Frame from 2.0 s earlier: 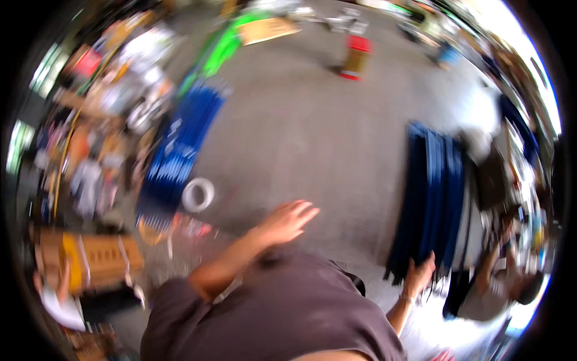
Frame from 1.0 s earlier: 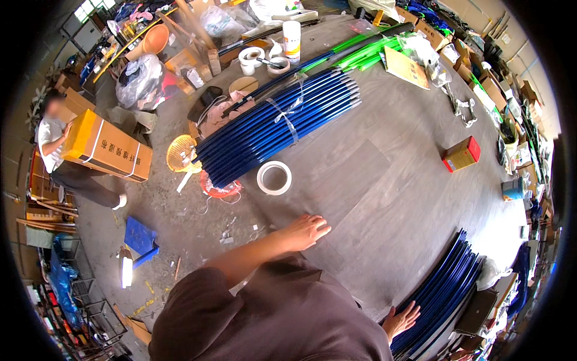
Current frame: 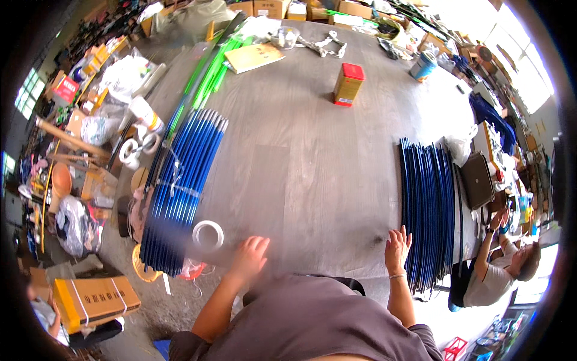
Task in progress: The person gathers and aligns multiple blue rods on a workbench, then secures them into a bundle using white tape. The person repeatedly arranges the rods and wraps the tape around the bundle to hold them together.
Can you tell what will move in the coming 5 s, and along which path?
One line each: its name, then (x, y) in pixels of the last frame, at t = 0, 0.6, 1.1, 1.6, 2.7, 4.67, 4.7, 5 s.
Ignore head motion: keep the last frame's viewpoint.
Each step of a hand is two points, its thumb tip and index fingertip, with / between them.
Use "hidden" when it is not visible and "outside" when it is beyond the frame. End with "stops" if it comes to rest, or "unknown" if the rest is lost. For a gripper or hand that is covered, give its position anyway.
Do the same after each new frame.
bunch of dark blue rods: (428, 212) (428, 212) (428, 212) (428, 212) (428, 212) (428, 212) (428, 212) (417, 208)
white cloth tape strip: hidden (479, 219) (479, 219) (479, 219) (508, 207) (430, 219) (428, 218) (420, 219)
left hand: (266, 259)/(268, 239) (261, 250)/(271, 231) (278, 252)/(288, 233) (341, 247)/(354, 225) (389, 227)/(397, 206) (391, 211)/(388, 207) (391, 210)/(389, 206) (386, 213)/(383, 208)
right hand: (388, 243)/(391, 232) (369, 244)/(374, 233) (372, 243)/(378, 232) (457, 241)/(464, 241) (525, 215)/(522, 209) (454, 215)/(455, 210) (451, 214)/(453, 209) (444, 212)/(441, 222)

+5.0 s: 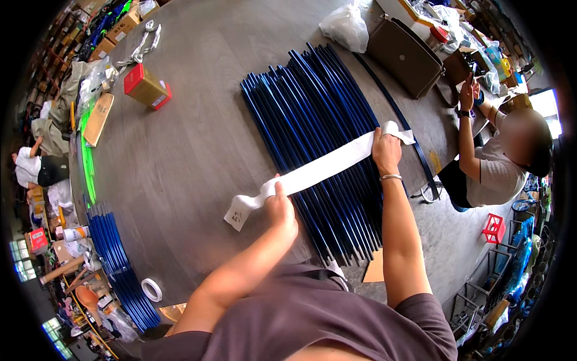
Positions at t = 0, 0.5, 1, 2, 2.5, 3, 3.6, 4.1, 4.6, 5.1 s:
bunch of dark blue rods: (317, 152) (318, 160) (309, 164) (316, 160) (297, 154) (266, 169) (257, 186) stops
white cloth tape strip: (326, 167) (325, 172) (312, 180) (322, 186) (318, 182) (292, 188) (262, 213) (276, 206) (257, 182) (254, 212)
left hand: (275, 182)/(276, 173) (291, 185)/(302, 185) (310, 185)/(325, 184) (326, 207)/(338, 208) (280, 217)/(280, 207) (294, 162)/(292, 142) (222, 172)/(238, 173) (274, 213)/(272, 192) (267, 201)/(264, 199) (270, 195)/(276, 198)
right hand: (376, 126)/(382, 137) (367, 139)/(373, 152) (339, 161)/(336, 170) (358, 161)/(348, 166) (362, 150)/(351, 149) (309, 177)/(303, 167) (299, 184)/(288, 185) (286, 203)/(285, 187) (262, 182)/(276, 181) (324, 248)/(334, 201)

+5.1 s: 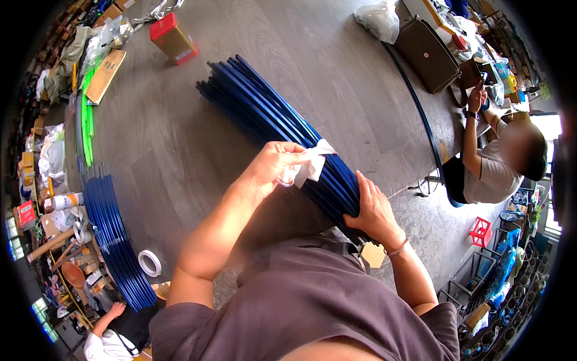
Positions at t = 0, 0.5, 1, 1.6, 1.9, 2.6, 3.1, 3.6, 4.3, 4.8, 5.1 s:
bunch of dark blue rods: (296, 146) (287, 145) (285, 141) (291, 142) (292, 142) (292, 139) (285, 143) (282, 137) (278, 146) (284, 145) (284, 142)
white cloth tape strip: (309, 164) (314, 169) (322, 153) (318, 166) (323, 168) (323, 164) (323, 176) (310, 164) (314, 182) (316, 186) (315, 180)
left hand: (310, 156)/(314, 159) (311, 163)/(315, 167) (318, 164)/(315, 167) (285, 172)/(296, 136) (303, 152)/(317, 130) (291, 182)/(282, 176) (279, 193)/(271, 192) (276, 174)/(275, 166) (353, 253)/(360, 241) (314, 168)/(310, 181) (320, 173)/(318, 180)
right hand: (346, 219)/(360, 172) (321, 177)/(327, 170) (352, 137)/(345, 159) (342, 179)/(348, 170) (343, 193)/(351, 176) (346, 171)/(358, 165) (356, 171)/(362, 167) (360, 167)/(359, 167) (329, 164)/(325, 177) (321, 178)/(314, 187) (316, 195)/(315, 185)

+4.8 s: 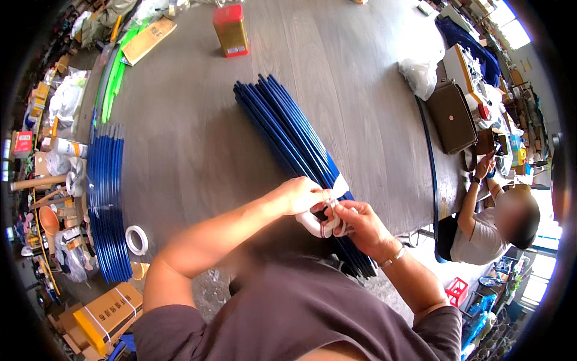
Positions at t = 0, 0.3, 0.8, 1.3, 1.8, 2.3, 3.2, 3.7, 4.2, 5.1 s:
bunch of dark blue rods: (309, 167) (310, 164) (305, 163) (308, 163) (306, 162) (300, 152) (300, 150) (302, 169) (299, 170) (304, 163)
white cloth tape strip: (328, 212) (329, 206) (332, 206) (339, 209) (348, 202) (331, 170) (328, 169) (324, 192) (325, 190) (319, 201)
left hand: (330, 195)/(322, 206) (334, 201)/(329, 207) (321, 201)/(317, 206) (329, 188)/(335, 196) (338, 206)/(330, 205) (337, 187)/(332, 192) (333, 197)/(334, 191) (330, 205)/(334, 207) (325, 207)/(330, 203) (308, 183)/(311, 184)
right hand: (337, 206)/(327, 212) (327, 220)/(328, 210) (353, 210)/(344, 210) (360, 225)/(354, 226) (366, 200)/(366, 197) (338, 190)/(339, 182) (339, 200)/(337, 198) (335, 215)/(340, 206) (327, 211)/(335, 210) (326, 169)/(329, 172)

